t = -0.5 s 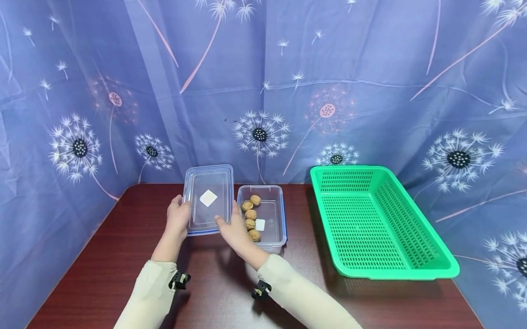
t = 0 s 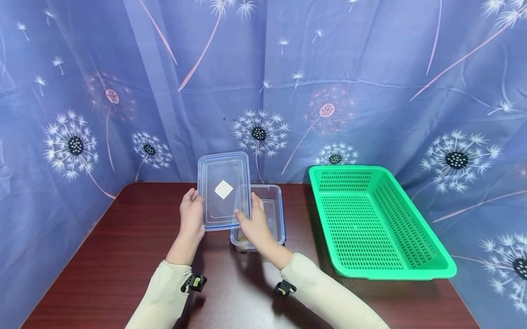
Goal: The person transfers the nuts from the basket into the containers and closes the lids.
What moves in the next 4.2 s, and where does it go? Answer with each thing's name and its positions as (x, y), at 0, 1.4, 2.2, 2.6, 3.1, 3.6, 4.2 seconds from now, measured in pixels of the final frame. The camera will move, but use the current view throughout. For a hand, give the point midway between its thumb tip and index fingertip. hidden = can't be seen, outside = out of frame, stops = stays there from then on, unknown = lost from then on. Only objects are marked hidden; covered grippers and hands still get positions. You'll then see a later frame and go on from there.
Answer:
clear plastic lid with blue rim: (224, 191) (245, 184) (254, 207) (255, 210) (258, 212) stops
left hand: (200, 194) (217, 184) (231, 195) (236, 200) (241, 202) (241, 202) (239, 206)
right hand: (247, 201) (282, 184) (282, 196) (280, 195) (282, 200) (281, 201) (285, 208)

